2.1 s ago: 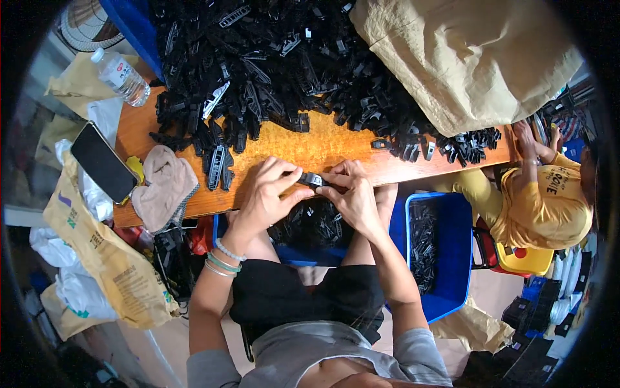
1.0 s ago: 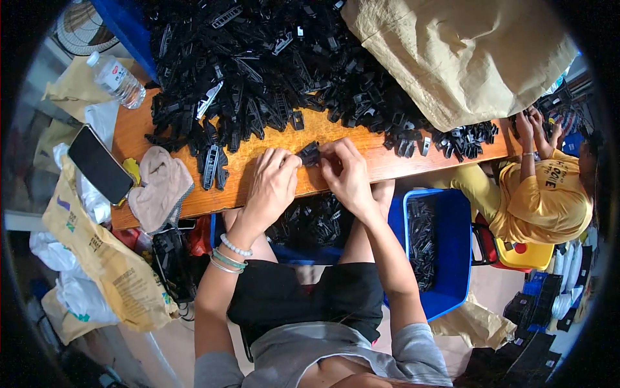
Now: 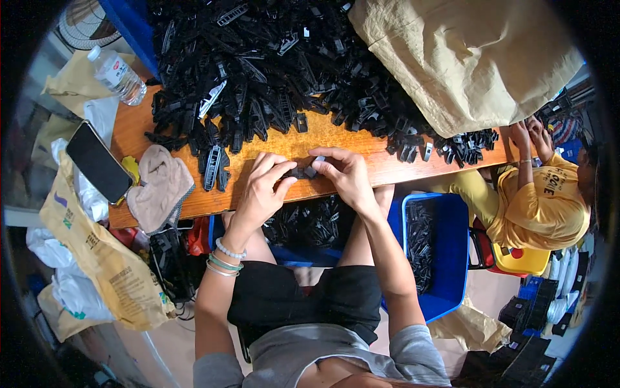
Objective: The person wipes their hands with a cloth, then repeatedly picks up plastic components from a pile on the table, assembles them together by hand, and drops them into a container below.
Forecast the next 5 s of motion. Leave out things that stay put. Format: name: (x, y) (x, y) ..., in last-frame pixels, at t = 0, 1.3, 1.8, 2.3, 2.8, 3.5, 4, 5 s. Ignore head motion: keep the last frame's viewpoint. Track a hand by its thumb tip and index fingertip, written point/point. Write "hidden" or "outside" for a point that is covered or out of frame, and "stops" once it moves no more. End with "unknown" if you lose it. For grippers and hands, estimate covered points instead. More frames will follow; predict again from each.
long black plastic clip part: (299, 173) (311, 223) hidden hidden hidden hidden hidden hidden
short black clip part with metal spring: (316, 165) (322, 213) hidden hidden hidden hidden hidden hidden
long black plastic clip part: hidden hidden (298, 146) (302, 169) (298, 177) hidden hidden hidden
short black clip part with metal spring: (301, 122) (301, 122) (306, 131) (315, 167) (309, 176) hidden hidden hidden
long black plastic clip part: (212, 166) (212, 166) (212, 166) (212, 166) (212, 166) (213, 165) (280, 166) (315, 175)
left hand: (292, 178)/(292, 165) (298, 187)/(289, 158) (284, 157)/(293, 144) (310, 153)/(309, 159) (296, 183)/(295, 171) (214, 179)/(205, 171) (262, 178)/(261, 170) (307, 177)/(303, 165)
right hand: (312, 165)/(308, 151) (329, 214)/(317, 197) (312, 137)/(316, 133) (316, 174)/(317, 151) (317, 184)/(312, 168) (408, 149)/(412, 137) (378, 164)/(383, 160) (351, 170)/(344, 164)

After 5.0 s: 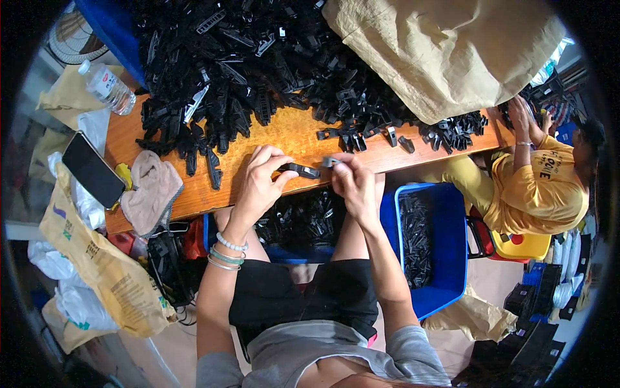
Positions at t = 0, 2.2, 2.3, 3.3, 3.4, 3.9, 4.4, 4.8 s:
short black clip part with metal spring: (327, 134) (327, 134) (327, 134) (320, 133) (325, 133) (326, 153) (310, 168) (301, 176)
long black plastic clip part: hidden hidden hidden hidden hidden (271, 127) (288, 174) (291, 180)
left hand: (292, 172)/(287, 160) (281, 178)/(278, 167) (281, 178)/(278, 167) (271, 122)/(279, 112) (276, 136)/(281, 126) (266, 144)/(261, 141) (277, 180)/(276, 169) (285, 184)/(286, 171)
right hand: (335, 162)/(328, 158) (304, 170)/(305, 151) (306, 170)/(306, 153) (324, 140)/(325, 124) (326, 142)/(328, 124) (322, 160)/(322, 143) (314, 181)/(311, 164) (310, 189)/(305, 170)

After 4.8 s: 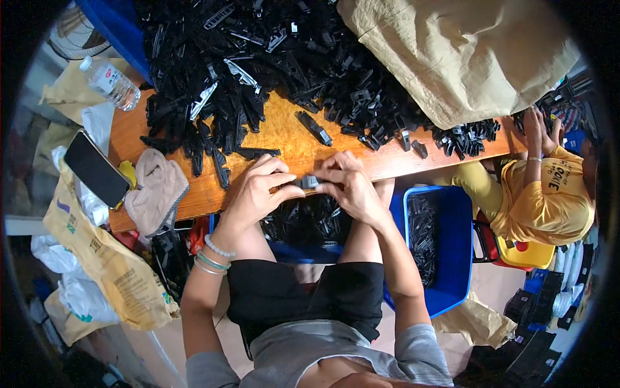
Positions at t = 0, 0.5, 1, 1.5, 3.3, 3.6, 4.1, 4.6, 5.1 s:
long black plastic clip part: (314, 128) (317, 140) (306, 177) (306, 208) hidden hidden hidden hidden hidden
short black clip part with metal spring: (369, 142) (370, 148) (329, 178) (324, 211) hidden hidden hidden hidden hidden
long black plastic clip part: hidden hidden hidden hidden (293, 148) (300, 168) (299, 179) hidden hidden
short black clip part with metal spring: hidden hidden hidden hidden (375, 143) (348, 157) (310, 177) hidden hidden
short black clip part with metal spring: hidden hidden hidden hidden hidden (391, 151) (391, 151) (394, 149) (330, 151)
left hand: (292, 186)/(294, 174) (310, 157)/(308, 145) (295, 179)/(295, 171) (272, 175)/(273, 155) (285, 171)/(294, 158) (291, 180)/(290, 166) (298, 187)/(299, 173) (257, 136)/(262, 128) (269, 153)/(267, 138)
right hand: (318, 192)/(314, 173) (362, 150)/(367, 140) (330, 186)/(329, 169) (330, 187)/(332, 172) (381, 155)/(385, 143) (352, 169)/(355, 156) (319, 185)/(314, 171) (398, 148)/(404, 138) (327, 157)/(329, 138)

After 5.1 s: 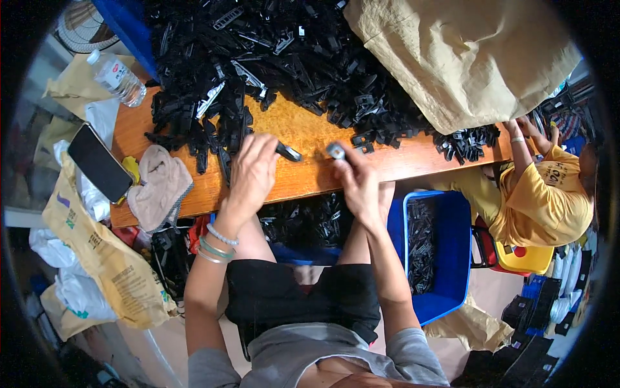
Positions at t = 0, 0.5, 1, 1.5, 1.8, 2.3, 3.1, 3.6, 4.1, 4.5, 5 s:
long black plastic clip part: (286, 151) (293, 162) hidden hidden hidden hidden hidden hidden hidden hidden hidden
short black clip part with metal spring: (336, 151) (302, 161) hidden hidden hidden hidden hidden hidden hidden hidden hidden
long black plastic clip part: hidden (247, 136) (261, 127) (278, 165) (278, 166) hidden hidden hidden hidden hidden hidden
short black clip part with metal spring: (364, 148) (364, 148) (363, 150) (301, 163) (297, 166) hidden hidden hidden hidden hidden hidden
long black plastic clip part: hidden hidden hidden hidden hidden (238, 118) (299, 166) (316, 177) (314, 179) (310, 206) hidden
short black clip part with metal spring: hidden hidden hidden hidden hidden hidden hidden (382, 141) (334, 179) (322, 205) hidden
long black plastic clip part: (225, 167) (225, 167) (225, 167) (225, 167) (225, 167) (225, 167) (225, 167) (225, 167) (225, 167) (225, 167) (267, 168)
left hand: (276, 151)/(274, 137) (287, 169)/(290, 155) (270, 148)/(266, 136) (277, 177)/(272, 164) (265, 173)/(266, 162) (231, 121)/(237, 105) (292, 183)/(295, 166) (304, 182)/(305, 169) (304, 183)/(306, 171) (306, 196)/(302, 171) (264, 178)/(261, 167)
right hand: (333, 158)/(335, 139) (312, 169)/(307, 153) (375, 157)/(372, 146) (299, 167)/(301, 147) (308, 176)/(308, 162) (318, 220)/(315, 203) (369, 158)/(368, 141) (378, 142)/(380, 134) (337, 189)/(337, 171) (328, 206)/(322, 186) (421, 171)/(424, 165)

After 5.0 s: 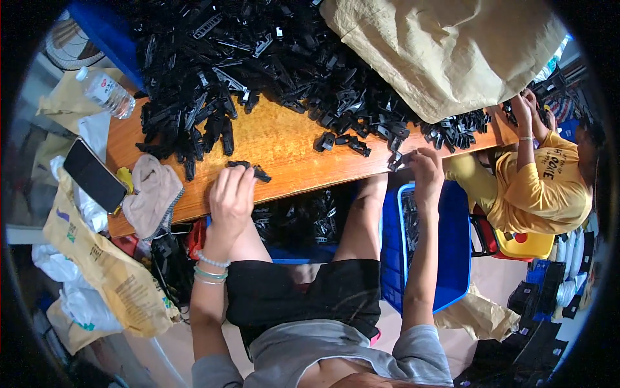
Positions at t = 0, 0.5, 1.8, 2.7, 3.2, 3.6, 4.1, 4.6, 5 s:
long black plastic clip part: (252, 170) (267, 180) hidden hidden hidden hidden hidden hidden hidden
short black clip part with metal spring: (408, 159) (314, 172) hidden hidden hidden hidden hidden hidden hidden
long black plastic clip part: (228, 138) (228, 138) (270, 158) (287, 172) (287, 173) (289, 172) (284, 172) hidden hidden
short black clip part with metal spring: (395, 161) (395, 161) (393, 164) (303, 175) (304, 176) (302, 178) (289, 172) hidden hidden
long black plastic clip part: hidden hidden hidden (224, 124) (224, 124) (224, 124) (224, 124) (227, 117) (276, 176)
left hand: (253, 180)/(249, 169) (261, 186)/(257, 172) (265, 163)/(261, 150) (276, 173)/(276, 161) (267, 175)/(275, 162) (265, 176)/(276, 162) (269, 179)/(280, 167) (230, 127)/(223, 123) (267, 180)/(265, 168)
right hand: (411, 163)/(413, 156) (320, 169)/(310, 162) (401, 171)/(400, 159) (311, 176)/(307, 165) (309, 185)/(313, 172) (309, 190)/(313, 176) (297, 184)/(303, 170) (347, 160)/(342, 149) (327, 152)/(327, 144)

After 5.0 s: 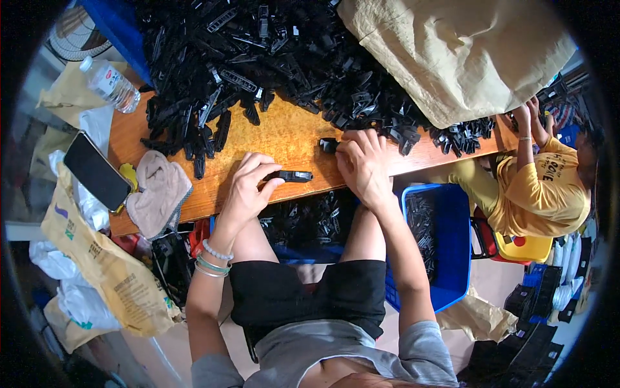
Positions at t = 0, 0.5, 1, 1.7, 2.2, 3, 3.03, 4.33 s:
short black clip part with metal spring: hidden (310, 170) (302, 181) hidden hidden hidden hidden hidden
short black clip part with metal spring: (328, 145) (328, 145) (328, 145) (302, 159) (299, 175) hidden hidden hidden
long black plastic clip part: (222, 130) (222, 130) (222, 130) (222, 130) (222, 130) (289, 164) (288, 164) hidden
short black clip part with metal spring: hidden (359, 142) (359, 142) (359, 142) (359, 142) (381, 158) (385, 160) hidden
left hand: (279, 180)/(278, 168) (279, 180)/(278, 170) (291, 189)/(287, 175) (280, 176)/(280, 163) (283, 181)/(284, 171) (279, 176)/(278, 168) (277, 176)/(277, 167) (243, 111)/(235, 101)
right hand: (339, 153)/(340, 145) (318, 178)/(320, 161) (308, 188)/(308, 174) (304, 163)/(305, 150) (310, 181)/(305, 168) (380, 163)/(384, 160) (377, 165)/(383, 158) (349, 177)/(349, 167)

